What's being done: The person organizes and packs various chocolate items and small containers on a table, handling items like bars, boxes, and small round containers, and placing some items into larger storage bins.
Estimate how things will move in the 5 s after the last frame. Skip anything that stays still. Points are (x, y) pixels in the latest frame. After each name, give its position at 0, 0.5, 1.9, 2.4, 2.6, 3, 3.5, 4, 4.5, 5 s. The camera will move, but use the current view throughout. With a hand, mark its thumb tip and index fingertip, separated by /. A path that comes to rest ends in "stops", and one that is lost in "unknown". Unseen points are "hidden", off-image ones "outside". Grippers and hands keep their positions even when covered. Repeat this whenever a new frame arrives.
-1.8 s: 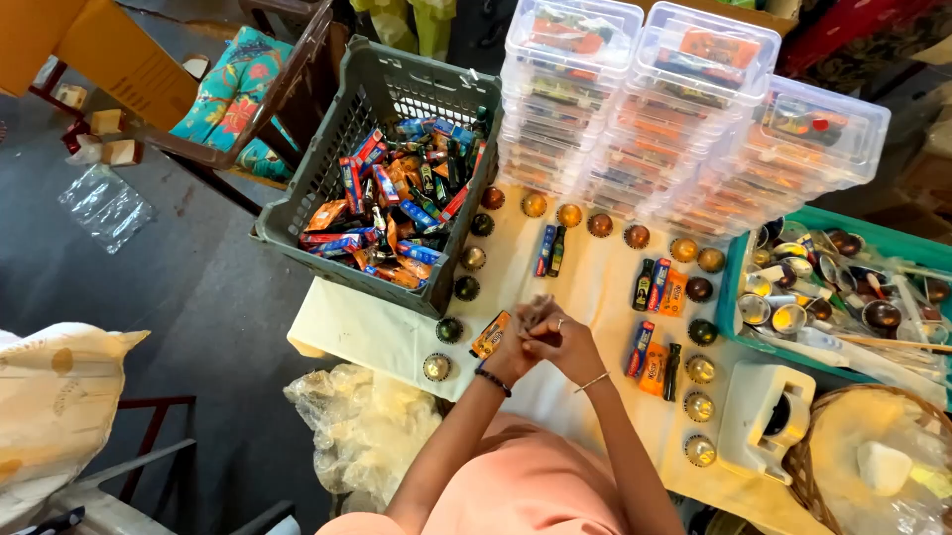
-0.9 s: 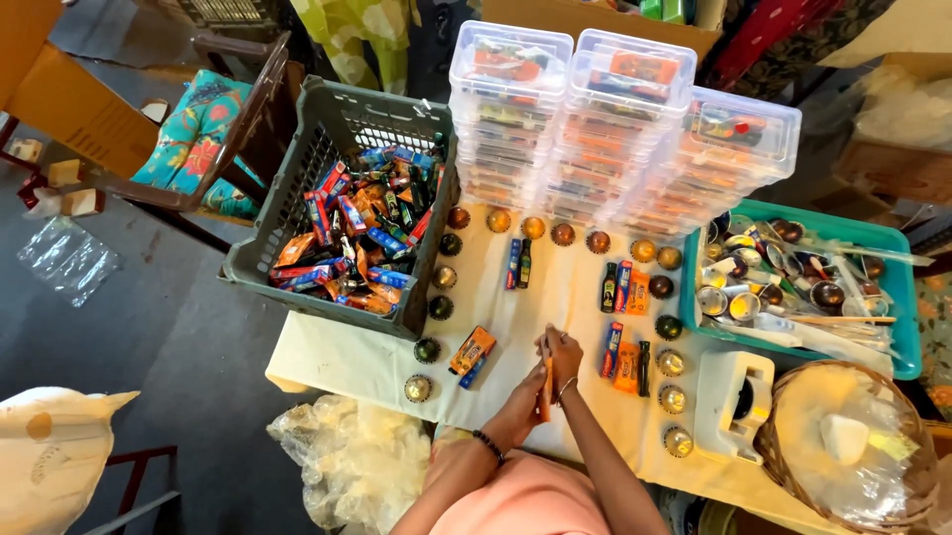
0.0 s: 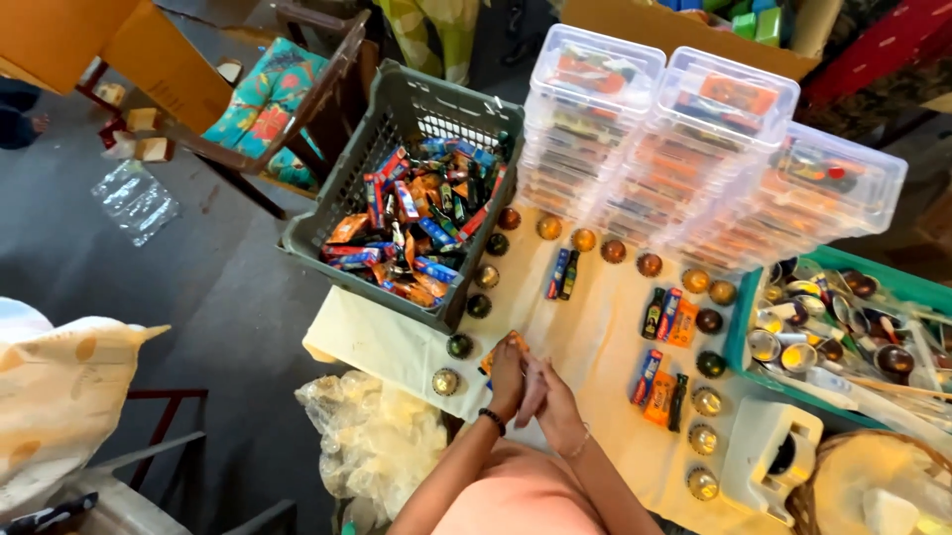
orange chocolate packet: (510, 348) (515, 324) (518, 263) stops
blue and red chocolate box: (558, 273) (558, 273) (544, 253) (577, 333) (573, 329) (574, 334) (558, 352) (562, 350) (557, 346) (572, 334)
small pinkish wiping cloth: (531, 395) (579, 407) (572, 396) (574, 414) (575, 410) (581, 411) (570, 336) (581, 331) (570, 331) (557, 348)
left hand: (511, 341)/(515, 334) (514, 321)/(502, 293) (547, 282)/(536, 272) (556, 350)/(558, 345) (559, 361)/(556, 331) (535, 372)/(554, 347) (539, 380)/(553, 357) (545, 377)/(558, 357) (536, 377)/(541, 356) (532, 387)/(547, 358)
right hand: (548, 354)/(522, 345) (589, 377)/(577, 378) (582, 380)/(568, 389) (587, 390)/(573, 398) (586, 390)/(572, 397) (589, 387)/(577, 395) (571, 339)/(570, 329) (579, 335)/(577, 333) (562, 331)/(573, 332) (552, 350)/(555, 353)

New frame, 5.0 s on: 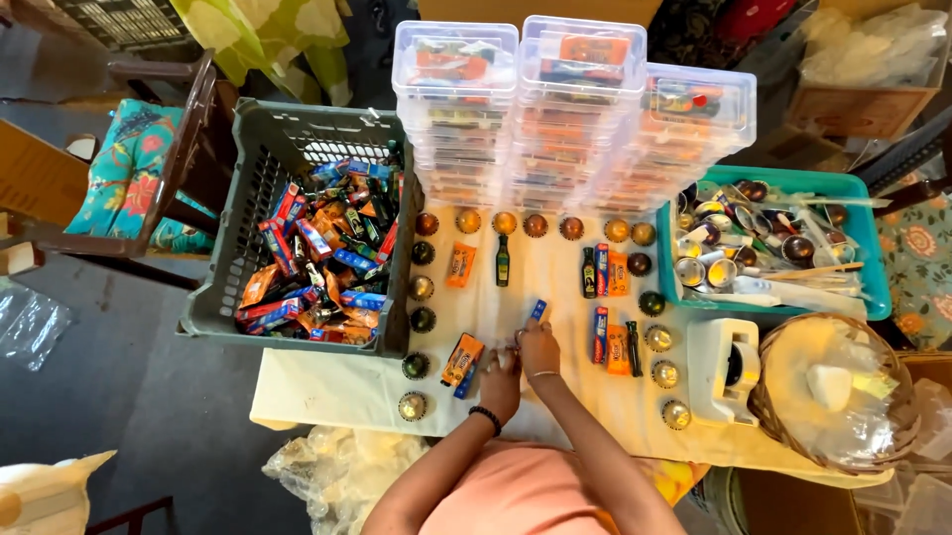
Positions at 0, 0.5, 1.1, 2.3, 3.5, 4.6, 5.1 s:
blue and red chocolate box: (533, 320) (537, 318) (529, 327) (528, 325) (531, 315) (522, 310) (527, 342)
small pinkish wiping cloth: (522, 336) (523, 336) (532, 311) (529, 324) (520, 325) (513, 338) (525, 299)
right hand: (518, 339)/(522, 341) (517, 344)/(519, 345) (524, 325)/(527, 326) (528, 333)/(528, 329) (517, 330)/(518, 330) (516, 341)/(508, 334) (527, 301)/(522, 297)

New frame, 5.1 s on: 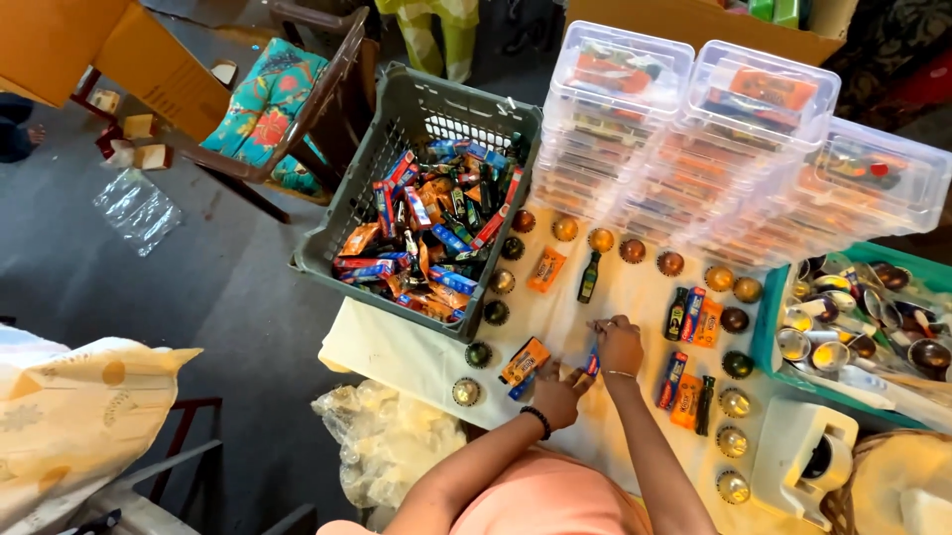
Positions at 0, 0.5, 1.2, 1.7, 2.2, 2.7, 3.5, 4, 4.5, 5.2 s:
blue and red chocolate box: (589, 369) (607, 342) (597, 345) (594, 358) (613, 352) (609, 348) (593, 352) stops
small pinkish wiping cloth: (601, 327) (614, 385) (590, 364) (606, 362) (600, 358) (601, 357) (625, 338) stops
left hand: (568, 405)/(593, 376) (594, 370)/(590, 359) (594, 373)/(590, 365) (598, 388)/(592, 377) (578, 372)/(584, 363) (579, 372)/(587, 361) (572, 383)/(568, 386) stops
right hand: (602, 329)/(598, 324) (616, 381)/(621, 370) (596, 358)/(598, 351) (605, 363)/(602, 356) (596, 359)/(596, 346) (602, 362)/(600, 350) (622, 341)/(623, 330) (621, 335)/(625, 329) (614, 340)/(623, 331) (618, 341)/(631, 336)

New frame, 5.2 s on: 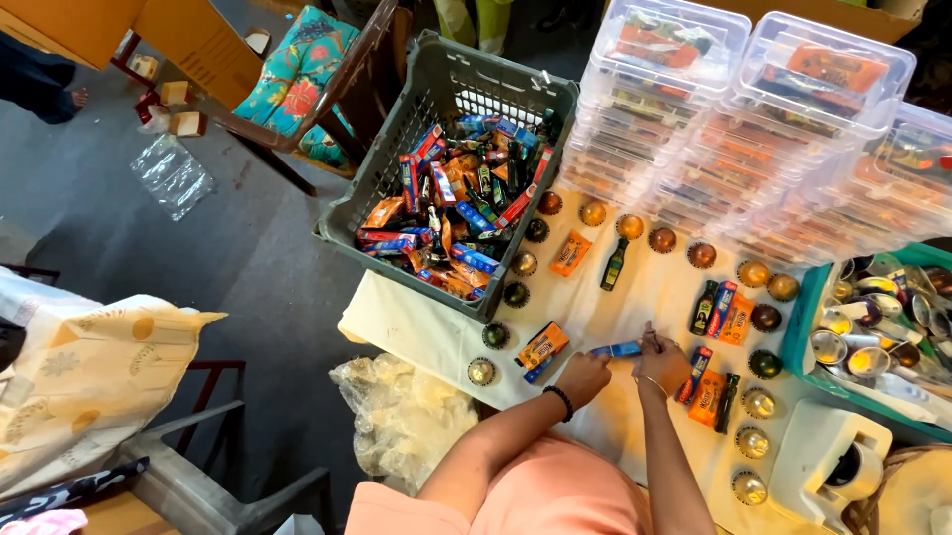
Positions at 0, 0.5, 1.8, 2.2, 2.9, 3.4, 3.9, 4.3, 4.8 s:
blue and red chocolate box: (616, 351) (615, 353) (642, 361) (623, 374) (632, 360) (625, 362) (630, 357) (618, 358) (621, 361)
small pinkish wiping cloth: (650, 339) (637, 344) (660, 375) (641, 373) (648, 349) (646, 346) (617, 366) (632, 340) (635, 341)
left hand: (597, 377)/(593, 380) (587, 354)/(599, 346) (640, 364)/(640, 348) (607, 381)/(611, 374) (608, 374)/(614, 369) (601, 369)/(609, 364) (606, 375)/(605, 366) stops
right hand: (640, 338)/(654, 334) (636, 343)/(635, 340) (658, 360)/(662, 355) (637, 367)/(650, 358) (652, 352)/(645, 338) (647, 356)/(645, 344) (617, 382)/(613, 367) (629, 349)/(623, 333) (637, 348)/(638, 340)

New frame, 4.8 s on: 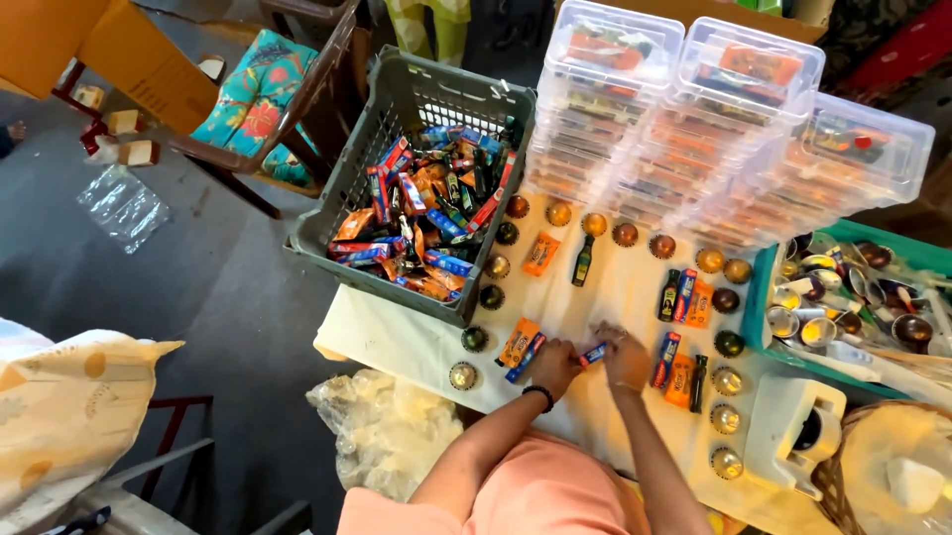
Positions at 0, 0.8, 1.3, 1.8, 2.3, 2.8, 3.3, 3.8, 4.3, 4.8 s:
blue and red chocolate box: (593, 355) (587, 347) (593, 347) (599, 352) (588, 376) (618, 414) (571, 356) (522, 251) (525, 238) (516, 244)
small pinkish wiping cloth: (605, 334) (607, 340) (575, 350) (611, 362) (586, 377) (610, 362) (601, 373) (591, 383) (588, 393) (583, 392)
left hand: (583, 368)/(573, 359) (576, 357)/(574, 351) (574, 355)/(566, 334) (581, 372)/(594, 350) (588, 381)/(598, 392) (606, 376)/(625, 401) (556, 360)/(573, 357) (528, 268)/(515, 256) (524, 258)/(519, 242) (568, 282)/(571, 275)
right hand: (607, 341)/(608, 333) (598, 342)/(604, 333) (577, 357)/(574, 344) (611, 373)/(615, 357) (589, 374)/(589, 375) (618, 353)/(618, 344) (578, 364)/(576, 351) (606, 375)/(594, 372) (601, 382)/(590, 382) (595, 374)/(582, 369)

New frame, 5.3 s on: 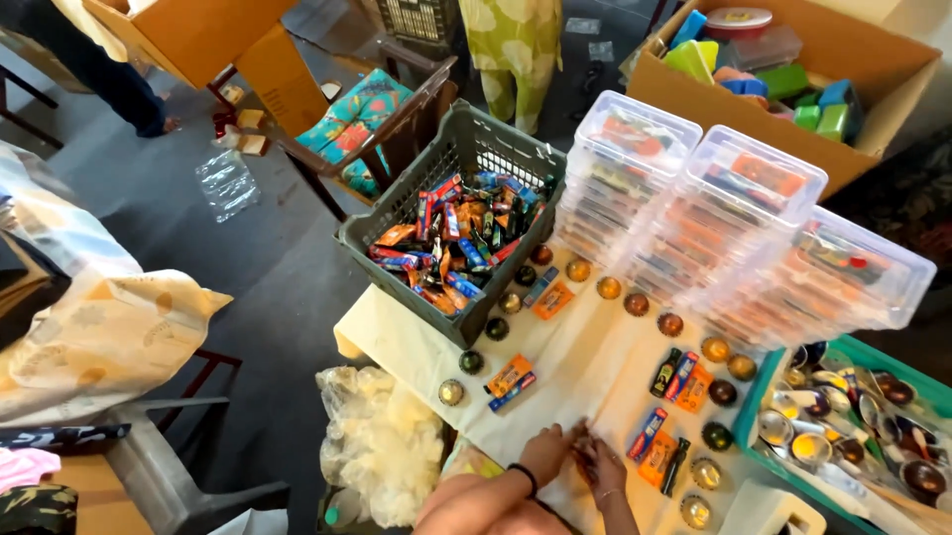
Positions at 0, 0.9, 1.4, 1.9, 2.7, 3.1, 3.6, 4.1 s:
dark green bottle-shaped chocolate: (574, 438) (571, 430) (574, 417) (568, 418) (570, 399) hidden hidden hidden
small pinkish wiping cloth: (582, 446) (599, 425) (601, 429) (592, 420) (597, 400) (563, 400) (589, 398) (575, 404)
left hand: (560, 454)/(583, 419) (589, 428)/(587, 430) (597, 422)/(593, 416) (593, 421)/(588, 416) (589, 407)/(582, 402) (569, 387)/(582, 393) (589, 399)/(604, 402) (574, 402)/(575, 409)
right hand: (597, 437)/(585, 431) (601, 427)/(607, 420) (583, 440)/(595, 422) (607, 429)/(604, 422) (603, 417)/(609, 399) (582, 411)/(573, 409) (600, 397)/(614, 384) (589, 396)/(587, 401)

